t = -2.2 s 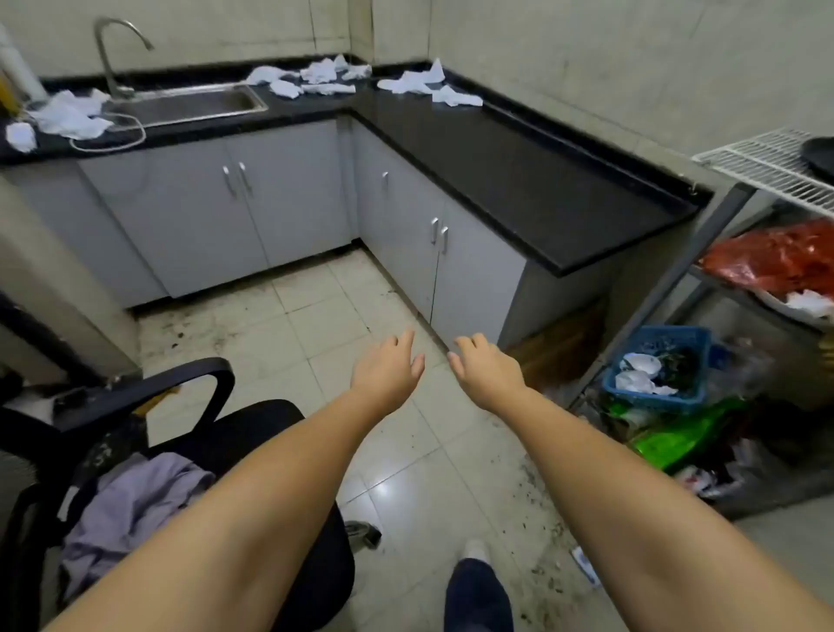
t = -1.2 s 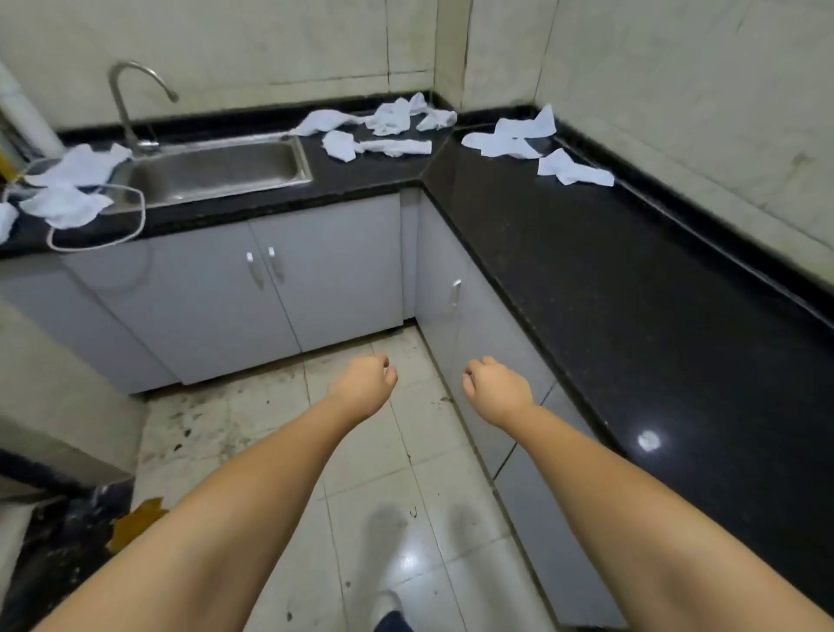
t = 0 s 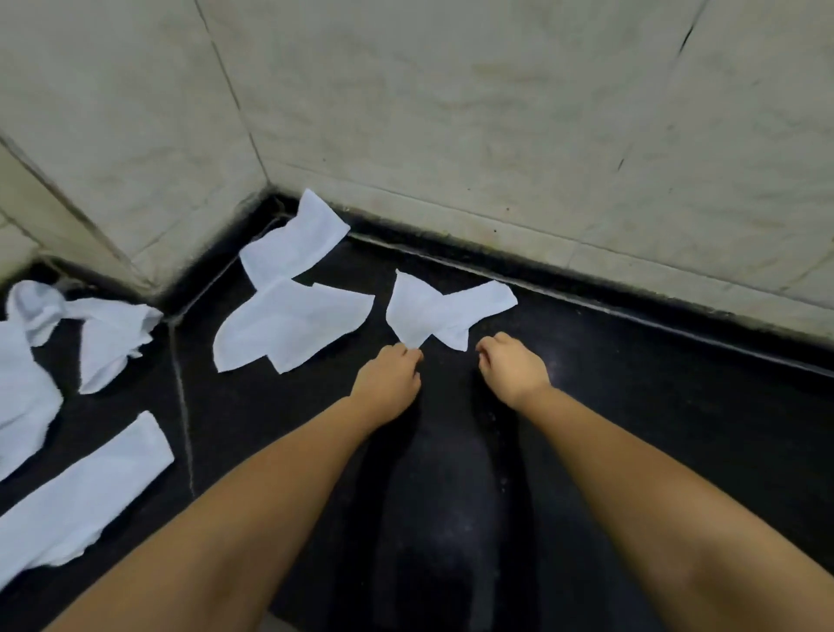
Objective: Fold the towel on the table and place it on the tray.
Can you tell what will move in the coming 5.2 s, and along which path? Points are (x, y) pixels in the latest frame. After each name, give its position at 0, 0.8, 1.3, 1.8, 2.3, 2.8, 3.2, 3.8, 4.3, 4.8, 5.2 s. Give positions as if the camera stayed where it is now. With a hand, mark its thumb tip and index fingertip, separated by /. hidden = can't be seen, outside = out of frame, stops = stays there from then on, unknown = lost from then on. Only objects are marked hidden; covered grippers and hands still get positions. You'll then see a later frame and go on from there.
white towel: (443, 310) (444, 313) (430, 357) (509, 281) (507, 518) (509, 480) (487, 490) (472, 390) (459, 486) (460, 471) (459, 459)
left hand: (416, 368)/(418, 353) (395, 305)/(395, 307) (438, 275)/(451, 278) (408, 240)/(419, 239) (427, 529)/(428, 535) (439, 433)/(441, 430) (432, 486)/(405, 443) (433, 351)/(433, 364) (425, 550)/(434, 538) (428, 444)/(422, 451) (423, 425)/(418, 429)
right hand: (483, 347)/(481, 347) (484, 322)/(483, 324) (476, 310)/(475, 326) (615, 259)/(613, 268) (578, 571)/(584, 587) (585, 459)/(574, 452) (439, 437)/(441, 409) (482, 333)/(479, 329) (496, 568)/(494, 568) (493, 442)/(494, 431) (491, 428)/(489, 420)

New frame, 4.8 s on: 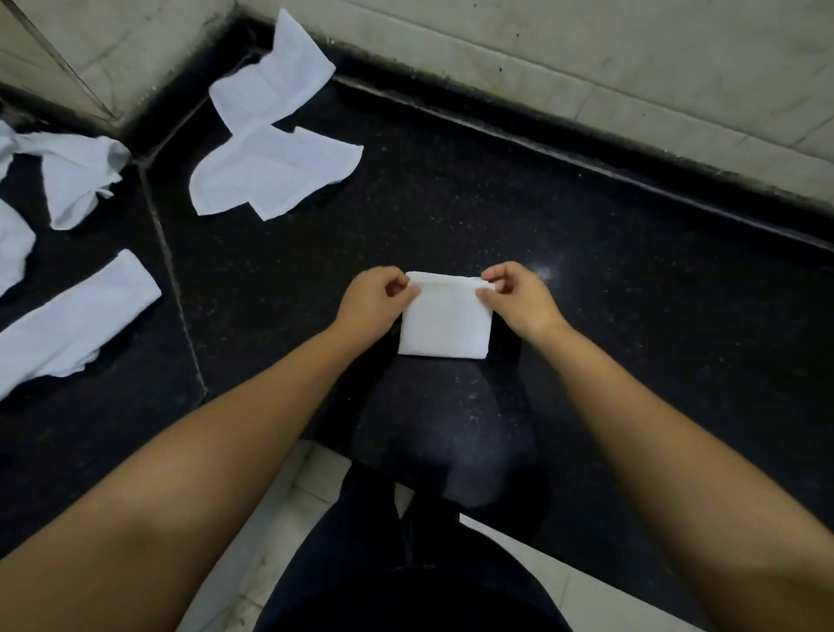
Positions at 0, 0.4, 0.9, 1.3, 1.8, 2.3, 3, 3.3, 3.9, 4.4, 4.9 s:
white towel: (446, 315) (445, 308) (444, 299) (448, 301) (531, 341) outside outside outside hidden outside outside
left hand: (416, 286)/(409, 294) (411, 272)/(406, 279) (403, 270)/(387, 264) (414, 289)/(407, 290) (500, 316)/(507, 321) outside outside outside unknown
right hand: (480, 287)/(482, 277) (479, 278)/(478, 272) (481, 275)/(498, 278) (476, 304)/(482, 302) (559, 344)/(554, 324) outside outside unknown

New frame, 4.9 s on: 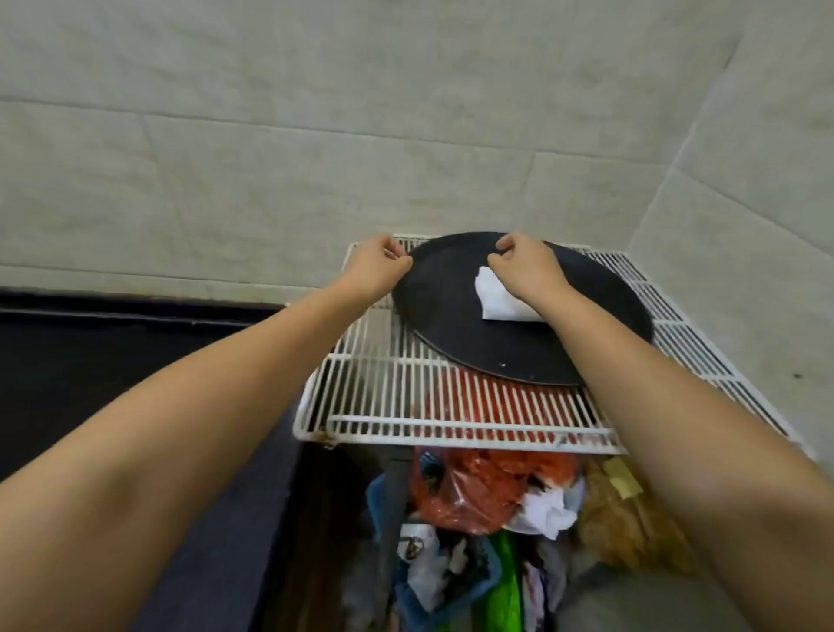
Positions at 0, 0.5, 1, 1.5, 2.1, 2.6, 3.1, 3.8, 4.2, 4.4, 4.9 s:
left hand: (408, 260)/(405, 261) outside outside outside outside outside outside outside outside outside outside
right hand: (491, 255)/(495, 248) outside outside outside outside outside outside outside outside outside outside

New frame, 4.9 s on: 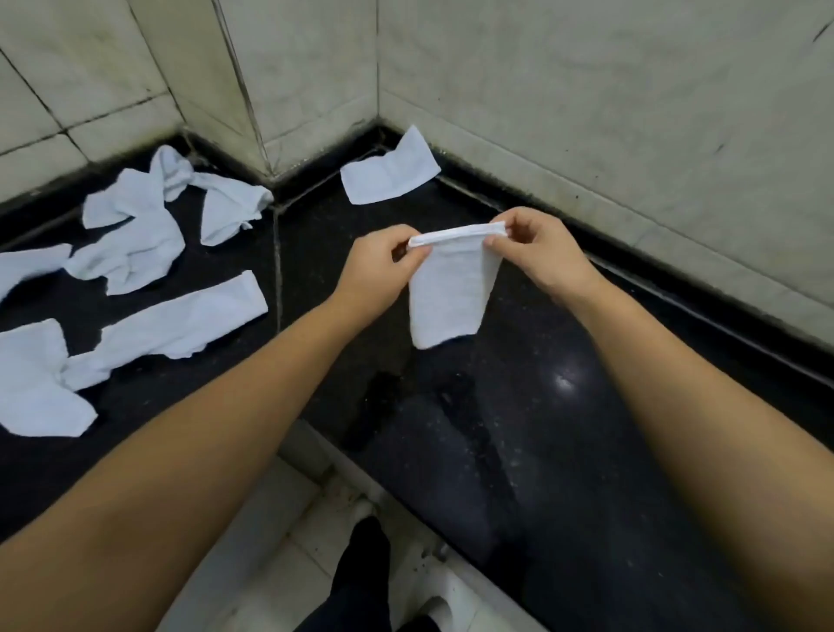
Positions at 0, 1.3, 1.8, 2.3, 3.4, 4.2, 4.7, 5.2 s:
white towel: (452, 283) (437, 387) (471, 395) outside hidden hidden hidden hidden
left hand: (424, 247)/(428, 253) (406, 358)/(387, 354) (427, 377)/(421, 357) (661, 591)/(685, 589) unknown
right hand: (484, 239)/(487, 236) (466, 369)/(485, 370) (494, 387)/(502, 392) outside unknown

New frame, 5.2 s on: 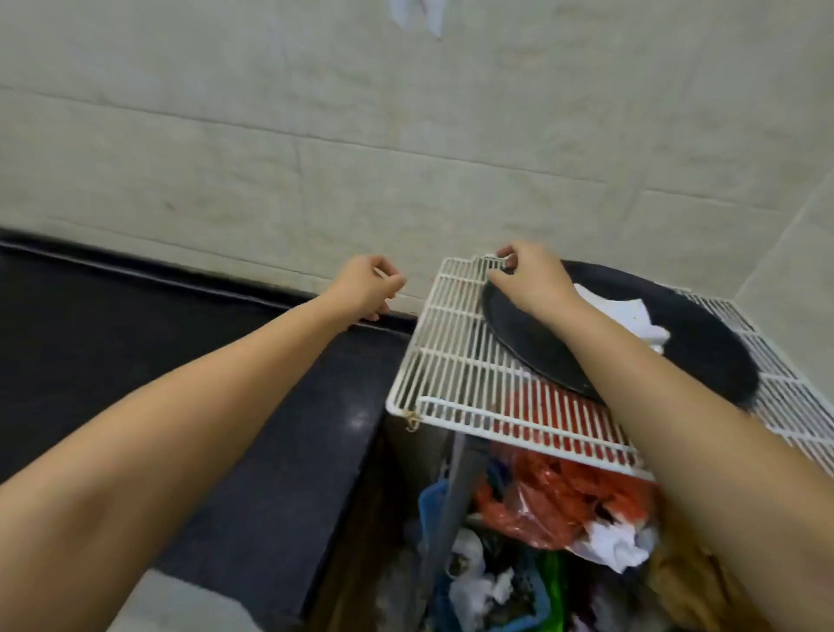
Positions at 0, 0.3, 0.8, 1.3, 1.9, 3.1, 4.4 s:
left hand: (402, 274)/(397, 280) (8, 355)/(9, 361) outside outside outside outside outside
right hand: (485, 270)/(495, 257) (144, 332)/(163, 316) outside outside outside outside outside

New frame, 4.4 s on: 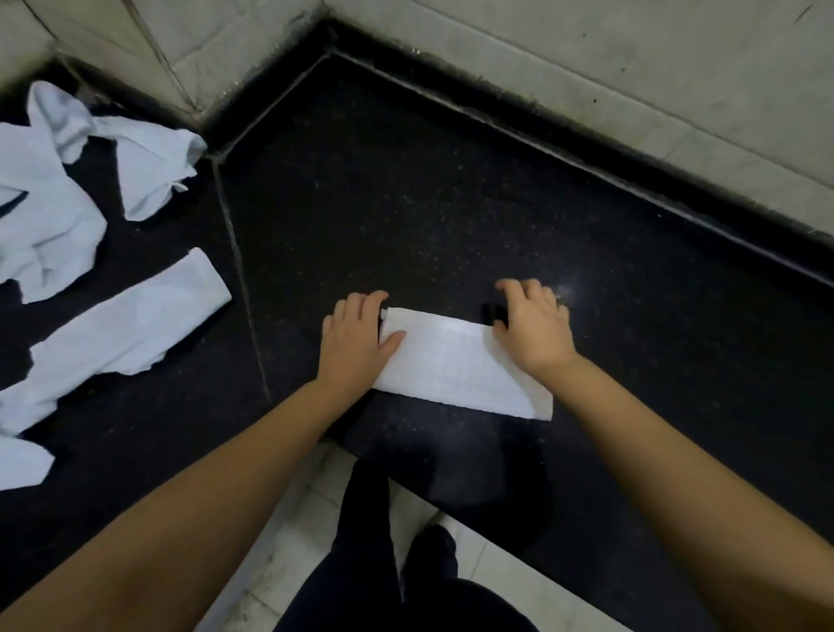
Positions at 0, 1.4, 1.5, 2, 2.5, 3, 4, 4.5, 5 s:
white towel: (459, 364) (456, 408) (452, 392) (442, 365) (455, 370) (679, 505) outside hidden hidden
left hand: (398, 328)/(381, 295) (416, 420)/(419, 430) (410, 378)/(408, 392) (399, 328)/(386, 340) (413, 353)/(408, 359) (590, 437)/(600, 432) outside unknown
right hand: (503, 314)/(501, 282) (490, 417)/(493, 416) (483, 373)/(488, 374) (469, 328)/(486, 321) (477, 351)/(487, 353) (697, 473)/(702, 473) outside unknown

